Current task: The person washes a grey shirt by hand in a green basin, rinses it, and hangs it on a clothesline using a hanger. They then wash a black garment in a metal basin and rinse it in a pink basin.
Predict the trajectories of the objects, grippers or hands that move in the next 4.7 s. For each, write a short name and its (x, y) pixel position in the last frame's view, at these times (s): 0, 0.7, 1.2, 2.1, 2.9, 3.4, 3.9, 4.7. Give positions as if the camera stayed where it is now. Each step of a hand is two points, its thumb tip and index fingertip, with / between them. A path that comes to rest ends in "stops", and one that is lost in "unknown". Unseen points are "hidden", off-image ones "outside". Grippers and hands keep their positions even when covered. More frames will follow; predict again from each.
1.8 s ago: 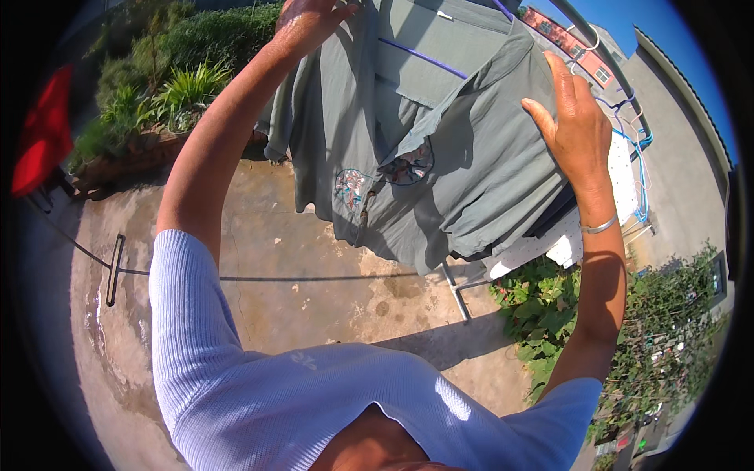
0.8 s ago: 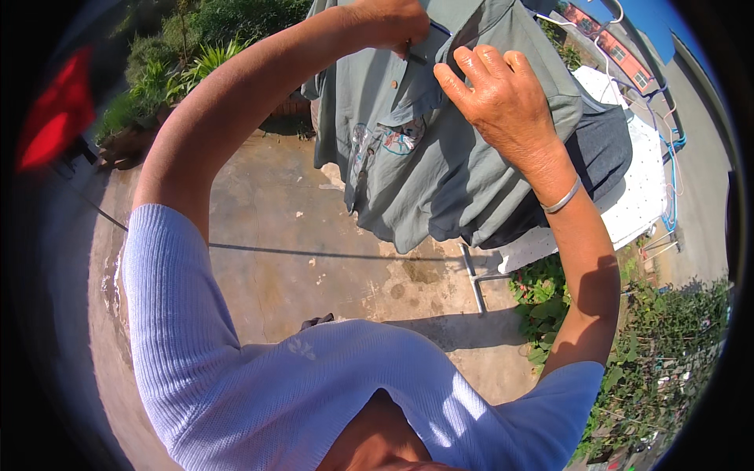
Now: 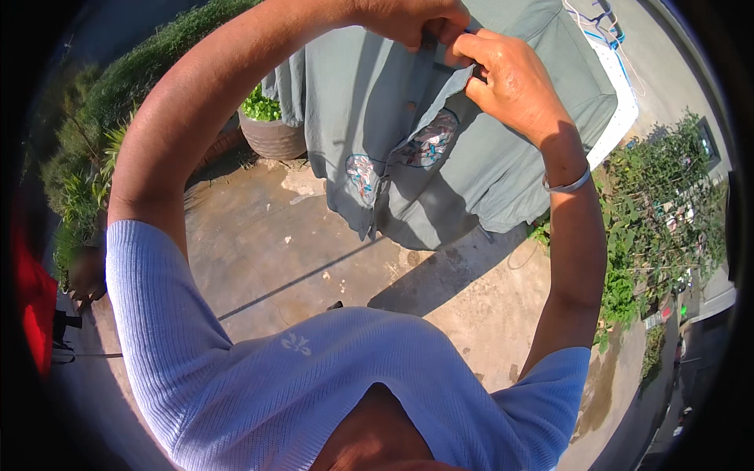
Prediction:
grey embroidered shirt: (430, 130) (434, 117) (439, 119) (439, 122) (438, 129) (443, 138) (443, 115) (447, 113)
left hand: (425, 48)/(444, 45) (422, 44)/(435, 39) (428, 46)/(440, 39) (437, 33)/(463, 18) (436, 48)/(459, 35) (437, 59)/(473, 50) (383, 149)/(378, 138) (385, 160)/(388, 161)
right hand: (474, 72)/(467, 63) (449, 58)/(446, 49) (452, 52)/(452, 38) (456, 43)/(455, 38) (456, 56)/(461, 31) (468, 75)/(479, 55) (405, 160)/(414, 153) (397, 156)/(405, 158)

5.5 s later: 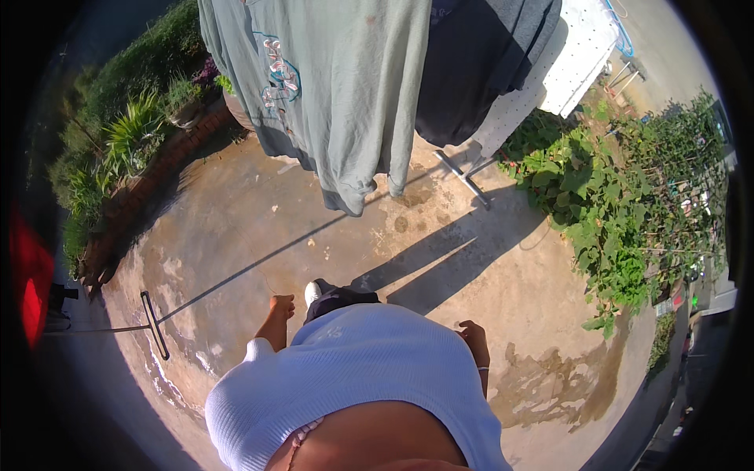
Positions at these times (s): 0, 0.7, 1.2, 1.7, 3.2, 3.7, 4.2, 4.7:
left hand: (292, 298)/(290, 300) (469, 227)/(468, 228) (592, 305)/(590, 304) (613, 279)/(615, 279) (668, 275)/(666, 275) (661, 258)/(662, 259) (670, 228)/(670, 228) (673, 211)/(672, 211)
right hand: (452, 333)/(460, 326) (533, 380)/(532, 380) (536, 391)/(532, 392) (617, 373)/(615, 374) (664, 318)/(663, 319) (675, 278)/(675, 278) (677, 260)/(676, 260) (677, 237)/(677, 237)

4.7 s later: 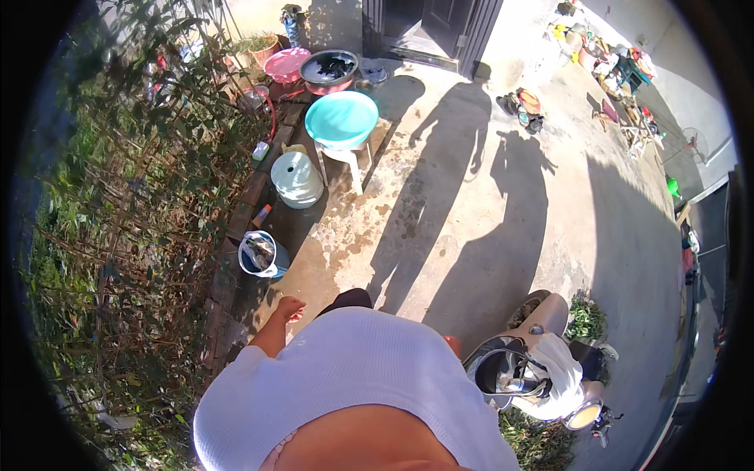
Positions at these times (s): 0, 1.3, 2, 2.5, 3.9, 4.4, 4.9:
left hand: (305, 303)/(302, 306) (340, 72)/(340, 75) (328, 83)/(332, 85) (333, 82)/(330, 82) (335, 73)/(334, 77) (345, 68)/(334, 73) (331, 84)/(329, 81)
right hand: (441, 336)/(440, 336) (404, 49)/(403, 49) (330, 75)/(324, 77) (332, 66)/(328, 67) (329, 67)/(331, 65) (334, 72)/(320, 74) (335, 71)/(329, 72)

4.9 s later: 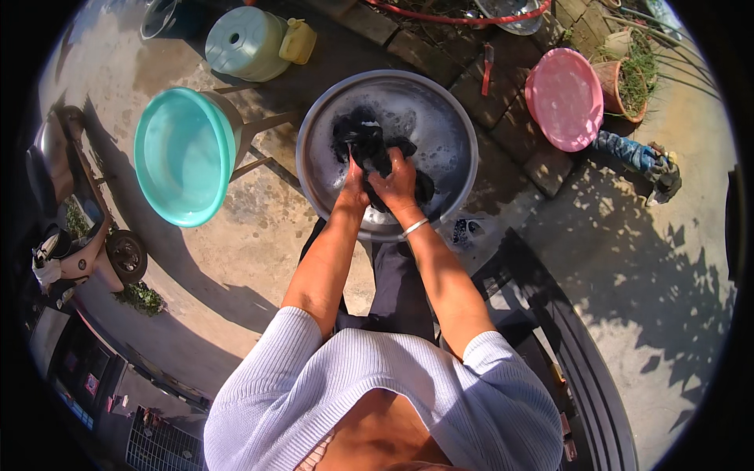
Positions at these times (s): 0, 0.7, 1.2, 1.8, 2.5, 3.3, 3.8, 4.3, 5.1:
black garment: (372, 153) (390, 161) (389, 164) (392, 164) (396, 232) (393, 446) hidden hidden (409, 358)
left hand: (352, 144)/(382, 143) (369, 177)/(365, 177) (362, 188)/(379, 159) (363, 183)/(368, 157) (405, 163)/(408, 156) (314, 323)/(249, 240) unknown
right hand: (373, 171)/(383, 155) (420, 176)/(432, 167) (395, 181)/(402, 143) (405, 157)/(435, 137) (415, 224)/(426, 211) (517, 327)/(539, 341) unknown

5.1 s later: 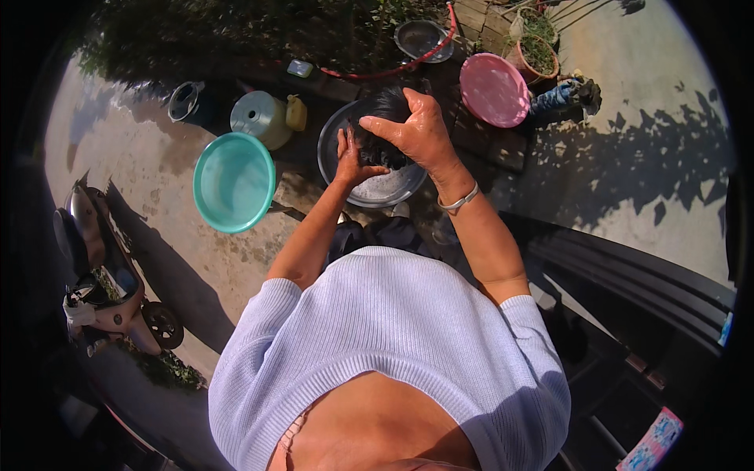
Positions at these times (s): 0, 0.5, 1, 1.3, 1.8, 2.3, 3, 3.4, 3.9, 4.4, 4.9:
black garment: (383, 130) (403, 127) (383, 153) (378, 156) (373, 153) (367, 158) (372, 142) (371, 146) (366, 153) (369, 145) (369, 151)
left hand: (384, 174)/(355, 125) (348, 123)/(349, 115) (402, 147)/(405, 132) (387, 151)/(393, 142) (339, 134)/(357, 135) (348, 136)/(365, 140) (351, 126)/(369, 130) (355, 132)/(371, 128) (337, 131)/(347, 134) (351, 104)/(353, 108) (322, 126)/(333, 126)
right hand: (365, 120)/(406, 120) (461, 124)/(460, 120) (421, 139)/(390, 132) (401, 148)/(384, 145) (394, 145)/(388, 141) (378, 140)/(369, 140) (367, 146)/(384, 134) (375, 142)/(381, 137) (375, 137)/(378, 140) (367, 117)/(370, 117) (362, 113)/(356, 103)

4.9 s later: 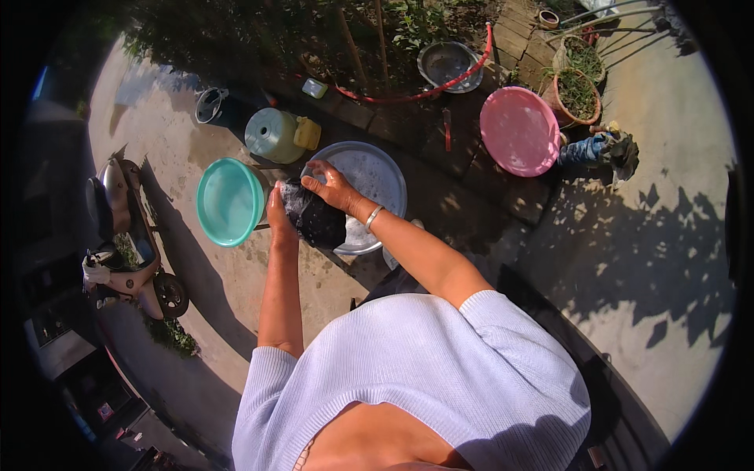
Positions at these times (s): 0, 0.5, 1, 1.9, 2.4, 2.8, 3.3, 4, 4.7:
black garment: (313, 214) (294, 227) (284, 222) (538, 127) (515, 134) (508, 136) (520, 118) (518, 126) (528, 119)
left hand: (273, 185)/(285, 185) (264, 224)/(276, 214) (247, 229)/(261, 214) (526, 115)/(521, 116) (501, 141)/(508, 136) (494, 143)/(493, 141) (499, 103)/(496, 100) (515, 116)/(518, 125) (511, 111)/(504, 113)
right hand: (303, 180)/(307, 163) (312, 196)/(304, 209) (296, 195)/(291, 203) (543, 145)/(543, 147) (515, 150)/(521, 132) (520, 141)/(524, 129) (535, 153)/(535, 148) (522, 131)/(527, 126) (543, 135)/(545, 126)

